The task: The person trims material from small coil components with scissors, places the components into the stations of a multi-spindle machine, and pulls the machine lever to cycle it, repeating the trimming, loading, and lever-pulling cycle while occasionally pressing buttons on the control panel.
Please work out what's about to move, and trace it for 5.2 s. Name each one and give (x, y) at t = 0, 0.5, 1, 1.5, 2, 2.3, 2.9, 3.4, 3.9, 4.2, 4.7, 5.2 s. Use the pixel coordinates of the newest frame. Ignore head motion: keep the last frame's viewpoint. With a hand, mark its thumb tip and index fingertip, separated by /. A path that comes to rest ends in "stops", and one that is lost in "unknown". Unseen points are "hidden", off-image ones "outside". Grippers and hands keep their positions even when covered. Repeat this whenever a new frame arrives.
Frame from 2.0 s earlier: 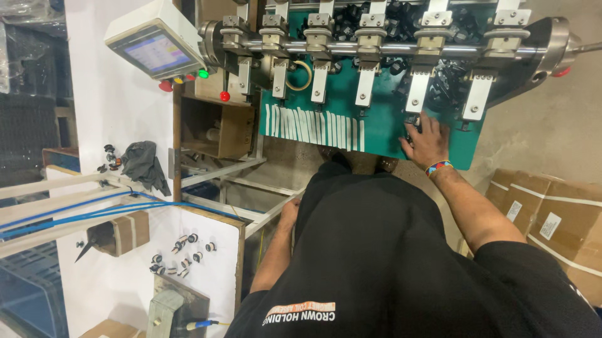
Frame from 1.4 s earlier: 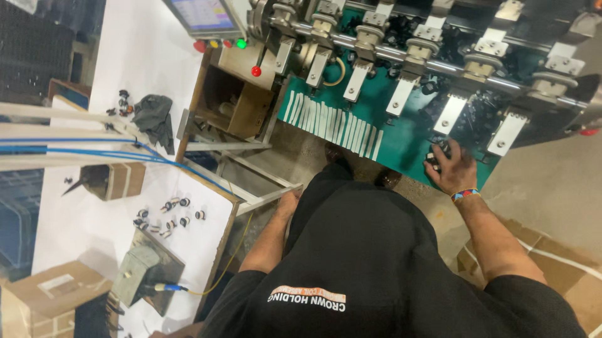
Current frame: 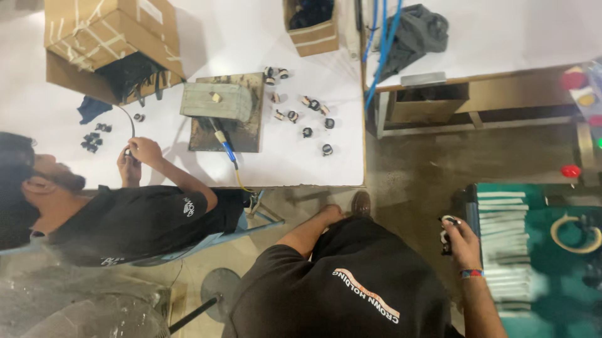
bunch of small taped black coils: (448, 235) (339, 146) (327, 146) (327, 146) (327, 146) (327, 146) hidden hidden hidden hidden hidden hidden
roll of masking tape: (576, 235) (576, 235) (576, 235) (576, 235) (560, 249) (539, 275) outside outside outside outside outside outside
left hand: (355, 215)/(343, 215) (310, 219)/(309, 227) (325, 214)/(321, 218) (363, 216)/(359, 211) (414, 228)/(413, 226) (461, 264)/(464, 258) outside outside outside outside outside outside
right hand: (447, 222)/(445, 220) (332, 148)/(338, 137) (365, 172)/(374, 155) (514, 271)/(532, 271) (560, 252)/(568, 247) (527, 288)/(538, 285) outside outside outside outside outside outside

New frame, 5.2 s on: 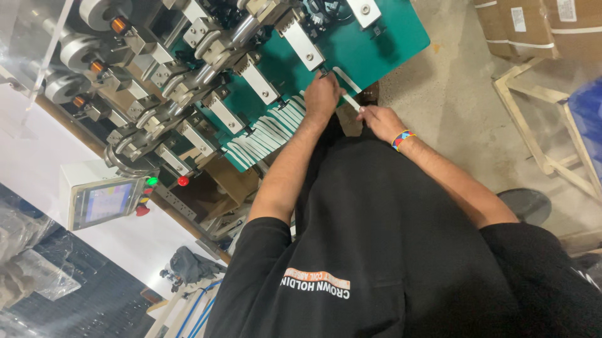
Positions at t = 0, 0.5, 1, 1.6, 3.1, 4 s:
roll of masking tape: (365, 113) (362, 110) (360, 117) (356, 115) (350, 127) (350, 120)
strip of masking tape: (351, 101) (337, 83) stops
strip of masking tape: hidden hidden (346, 107) (331, 87) stops
left hand: (347, 84)/(339, 83) (340, 74)/(324, 63) (343, 97)/(333, 92) (334, 83)/(318, 68) (348, 120)/(338, 116) (324, 104)/(313, 94)
right hand: (353, 103)/(352, 114) (345, 104)/(356, 117) (345, 112)/(346, 118) (340, 109)/(349, 119) (331, 133)/(334, 121) (333, 124)/(339, 118)

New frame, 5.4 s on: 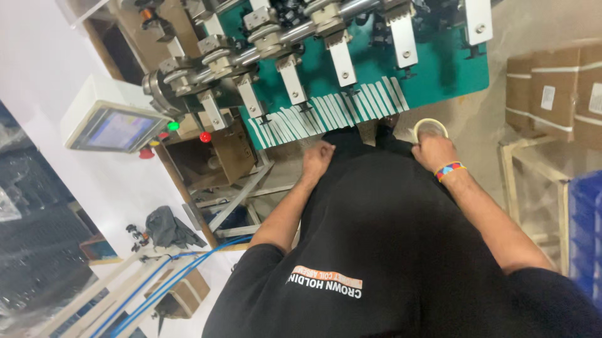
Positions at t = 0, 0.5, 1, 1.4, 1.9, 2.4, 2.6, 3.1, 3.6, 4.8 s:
roll of masking tape: (430, 133) (292, 86) (256, 79) stops
left hand: (336, 141)/(330, 140) (335, 198)/(334, 199) (335, 182)/(335, 179) (337, 163)/(336, 159) (331, 162)/(330, 162) (321, 174)/(322, 181) (325, 157)/(327, 159) (327, 158)/(328, 158) (326, 157)/(313, 147) (283, 162)/(286, 151)
right hand: (413, 141)/(418, 135) (319, 115)/(302, 104) (424, 128)/(427, 119) (447, 153)/(452, 149) (442, 146)/(447, 143) (441, 148)/(445, 145) (445, 145)/(448, 143) (466, 141)/(467, 142) (445, 141)/(446, 137) (386, 129)/(387, 114)

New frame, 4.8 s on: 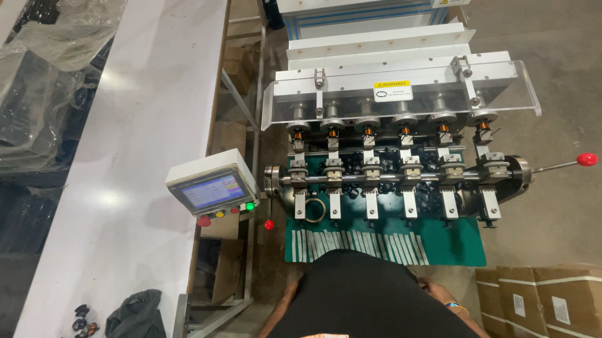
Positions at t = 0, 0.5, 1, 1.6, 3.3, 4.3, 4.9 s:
left hand: (306, 288)/(308, 281) (299, 299)/(298, 285) (298, 305)/(296, 289) (305, 294)/(304, 291) (263, 195)/(279, 207) (266, 207)/(268, 213) (239, 214)/(262, 205)
right hand: (412, 284)/(410, 272) (409, 292)/(407, 280) (409, 297)/(410, 285) (407, 304)/(411, 293) (500, 176)/(503, 178) unknown

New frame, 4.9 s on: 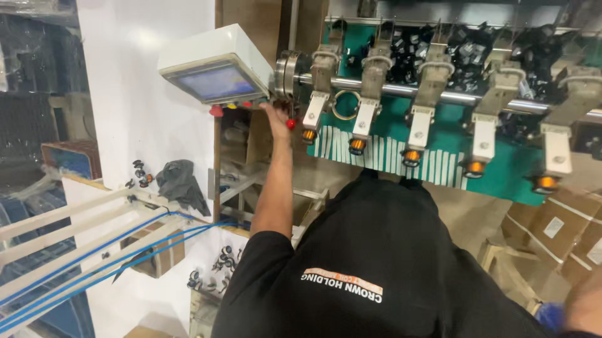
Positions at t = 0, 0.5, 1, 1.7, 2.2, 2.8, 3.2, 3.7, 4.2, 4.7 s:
black-handled scissors: hidden hidden hidden hidden (466, 156) (421, 171) (406, 170) (401, 171) stops
left hand: (257, 98)/(286, 87) (257, 93)/(287, 91) (359, 186)/(348, 200) (372, 172)/(366, 177) (366, 169)/(362, 169) (357, 164)/(351, 164) (325, 178)/(321, 180) (332, 173)/(328, 178) (339, 169)/(334, 174) (335, 172)/(332, 176)

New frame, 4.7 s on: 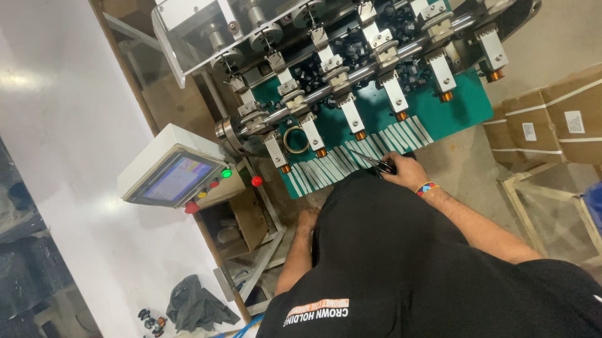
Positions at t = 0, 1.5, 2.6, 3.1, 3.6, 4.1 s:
black-handled scissors: (377, 163) outside outside outside (505, 18) outside
left hand: (324, 199)/(324, 205) outside outside outside outside outside/(369, 11)
right hand: (383, 174)/(385, 159) outside outside (497, 1)/outside (538, 22)/(506, 4) (493, 11)/outside

